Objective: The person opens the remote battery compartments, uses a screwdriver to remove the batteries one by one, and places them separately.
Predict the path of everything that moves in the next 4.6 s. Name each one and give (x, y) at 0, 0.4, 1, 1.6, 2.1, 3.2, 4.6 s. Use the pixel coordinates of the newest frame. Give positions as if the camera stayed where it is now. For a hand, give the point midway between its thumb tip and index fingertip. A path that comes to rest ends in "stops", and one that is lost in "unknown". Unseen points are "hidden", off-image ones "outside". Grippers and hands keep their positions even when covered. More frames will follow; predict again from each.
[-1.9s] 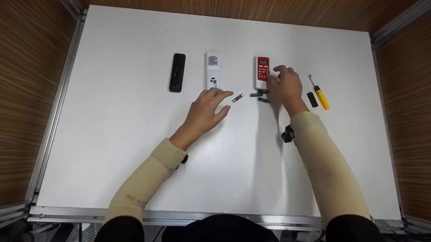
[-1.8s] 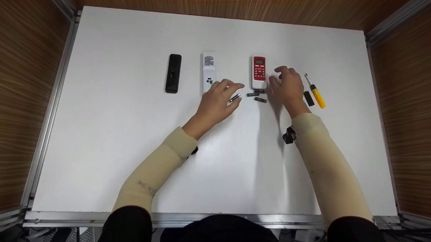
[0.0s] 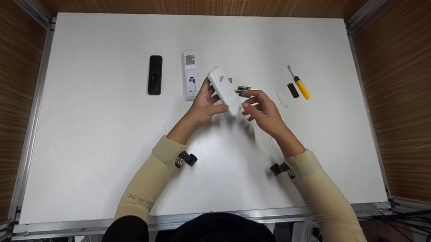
red and white remote control: (224, 90) (222, 97) (224, 103) (223, 103) (224, 103) (217, 103) (214, 115)
square white battery cover: (234, 108) (234, 114) (238, 120) (237, 118) (239, 118) (246, 129) hidden
black AAA battery: hidden hidden hidden hidden hidden (233, 117) (227, 124)
black AAA battery: hidden hidden hidden hidden hidden (229, 115) (224, 123)
left hand: (228, 88) (226, 95) (227, 101) (226, 100) (226, 100) (220, 100) (216, 106)
right hand: (248, 98) (240, 100) (239, 109) (238, 108) (239, 109) (244, 117) (282, 87)

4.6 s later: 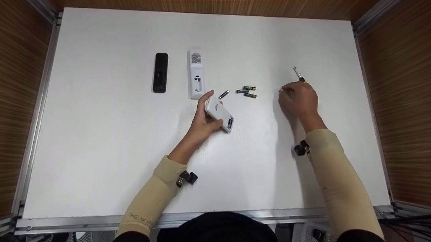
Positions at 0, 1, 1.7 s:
yellow-handled screwdriver: (302, 80) (305, 86) (286, 103)
left hand: (221, 105) (224, 115) (222, 121)
right hand: (287, 88) (312, 87) (298, 93)

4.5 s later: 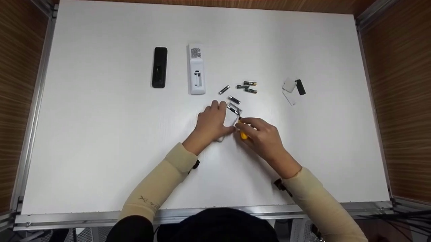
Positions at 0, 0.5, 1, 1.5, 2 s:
yellow-handled screwdriver: (242, 129) (249, 123) (246, 115) (239, 119) (238, 127)
black AAA battery: (234, 99) (239, 90) stops
black AAA battery: (233, 110) (233, 111) (233, 111) (232, 109) (231, 96)
right hand: (242, 126) (247, 119) (245, 113) (238, 116) (239, 127)

